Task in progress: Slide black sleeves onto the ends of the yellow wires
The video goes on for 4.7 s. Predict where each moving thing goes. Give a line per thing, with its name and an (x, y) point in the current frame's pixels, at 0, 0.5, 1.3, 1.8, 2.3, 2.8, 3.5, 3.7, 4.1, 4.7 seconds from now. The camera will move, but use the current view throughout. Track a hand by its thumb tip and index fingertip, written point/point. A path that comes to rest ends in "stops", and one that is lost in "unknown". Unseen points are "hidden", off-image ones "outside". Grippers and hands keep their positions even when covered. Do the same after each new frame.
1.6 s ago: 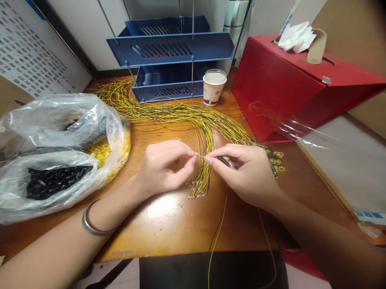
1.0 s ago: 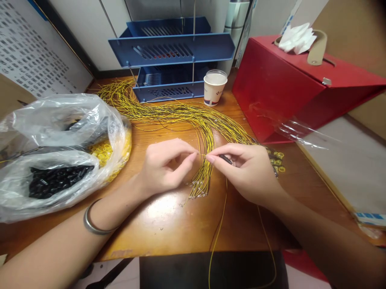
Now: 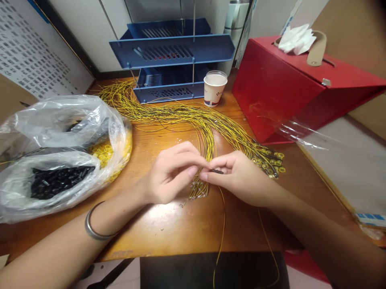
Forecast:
black sleeve: (217, 171) (216, 177) (204, 159) (197, 149) (198, 150) (200, 153) (200, 153) (200, 153) (200, 154) (202, 156)
single yellow wire: (216, 269) (217, 269) (213, 276) stops
left hand: (199, 170)/(214, 171) (210, 181)/(220, 176) (197, 146)/(198, 146) (205, 153)/(207, 150) (202, 155)/(204, 144) (202, 158)/(205, 151) (204, 158)/(204, 152) (204, 159)/(204, 152) (204, 161)/(205, 153) (204, 162)/(204, 155)
right hand: (201, 177)/(203, 185) (210, 180)/(221, 186) (213, 157)/(214, 163) (218, 151)/(217, 154) (219, 156)/(217, 160) (219, 159)/(219, 164) (217, 162)/(220, 167) (218, 162)/(219, 167) (217, 163)/(219, 168) (216, 165)/(219, 170)

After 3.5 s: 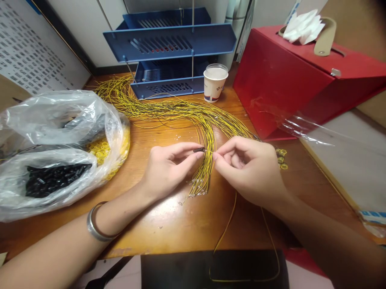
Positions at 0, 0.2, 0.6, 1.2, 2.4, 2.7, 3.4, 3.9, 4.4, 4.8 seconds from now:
left hand: (204, 155)/(203, 149) (204, 156)/(203, 149) (204, 158)/(205, 150) (204, 159)/(204, 152) (205, 159)/(206, 154) (205, 158)/(204, 152) (202, 154)/(206, 150) (200, 156)/(201, 152) (203, 158)/(202, 158) (203, 155)/(203, 157)
right hand: (217, 159)/(220, 164) (218, 159)/(219, 164) (217, 160)/(219, 165) (216, 162)/(219, 168) (217, 161)/(222, 168) (216, 162)/(221, 169) (213, 152)/(211, 157) (211, 155)/(210, 159) (209, 157)/(205, 157) (211, 154)/(209, 158)

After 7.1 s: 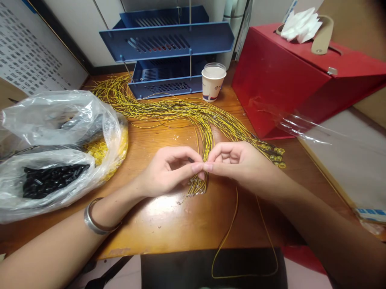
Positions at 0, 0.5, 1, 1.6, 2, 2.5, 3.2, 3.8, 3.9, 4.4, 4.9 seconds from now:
black sleeve: hidden hidden hidden hidden hidden hidden (191, 147) (194, 153) (195, 154) (200, 155) (200, 155)
left hand: (204, 167)/(203, 172) (203, 166)/(203, 171) (205, 161)/(199, 166) (202, 156)/(198, 162) (199, 155)/(198, 159) (196, 147)/(198, 149) (199, 154)/(197, 146) (197, 157)/(200, 150) (197, 158)/(200, 151) (197, 160)/(202, 154) (197, 160)/(201, 155)
right hand: (201, 174)/(208, 170) (203, 171)/(207, 171) (204, 168)/(207, 166) (205, 160)/(205, 165) (208, 157)/(208, 163) (212, 152)/(213, 159) (214, 152)/(215, 158) (212, 157)/(213, 164) stops

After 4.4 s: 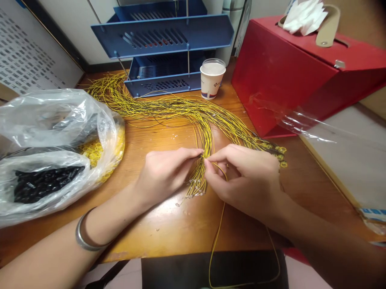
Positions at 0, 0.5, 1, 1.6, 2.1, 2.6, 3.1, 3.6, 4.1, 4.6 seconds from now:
right hand: (213, 161)/(215, 171) (212, 161)/(213, 168) (212, 163)/(211, 168) (210, 155)/(208, 158) (212, 158)/(212, 163) (212, 158)/(213, 164) (211, 160)/(210, 165) (212, 159)/(211, 163) (210, 160)/(208, 164) (208, 158)/(206, 162)

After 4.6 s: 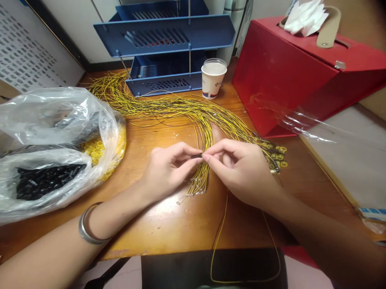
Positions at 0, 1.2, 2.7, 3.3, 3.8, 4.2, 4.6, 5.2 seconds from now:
black sleeve: (197, 156) (193, 150) (209, 143) (213, 140) (215, 140) (216, 138) (214, 141) (216, 138)
single yellow wire: (212, 279) (210, 277) (209, 275) (210, 273) (210, 273) (209, 272) stops
left hand: (201, 160)/(201, 156) (198, 156)/(197, 151) (197, 152)/(195, 150) (201, 154)/(197, 146) (196, 151)/(196, 149) (194, 151)/(195, 151) (195, 149)/(198, 149) (193, 147)/(194, 150)
right hand: (209, 157)/(207, 160) (207, 156)/(206, 159) (212, 146)/(213, 144) (215, 144)/(216, 141) (216, 144)/(216, 141) (218, 142)/(219, 139) stops

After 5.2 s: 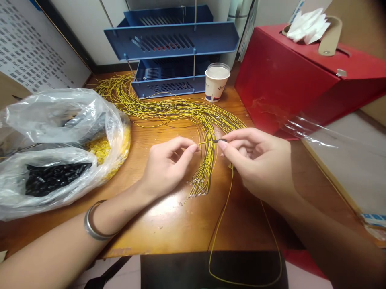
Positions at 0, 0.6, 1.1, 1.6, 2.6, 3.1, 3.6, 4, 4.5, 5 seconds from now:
black sleeve: (220, 140) (216, 148) (207, 158) (210, 161) (220, 145) (200, 171) (201, 171) (198, 182) (196, 172) (198, 165)
single yellow wire: (210, 271) (211, 276) (198, 265) (203, 250) (188, 222) (204, 217) (211, 215) (205, 204) (187, 162) (192, 157)
left hand: (197, 148)/(197, 151) (188, 142)/(187, 146) (181, 134)/(180, 138) (166, 119)/(166, 124) (157, 117)/(168, 152) (205, 158)/(197, 184) (184, 132)/(172, 166) (166, 114)/(156, 138) (140, 96)/(157, 126) (191, 133)/(178, 163)
right hand: (221, 144)/(222, 142) (216, 156)/(216, 146) (207, 161)/(205, 166) (212, 168)/(212, 177) (219, 152)/(214, 154) (202, 176)/(199, 184) (204, 175)/(202, 184) (202, 190)/(201, 197) (197, 180)/(200, 192) (199, 170)/(202, 184)

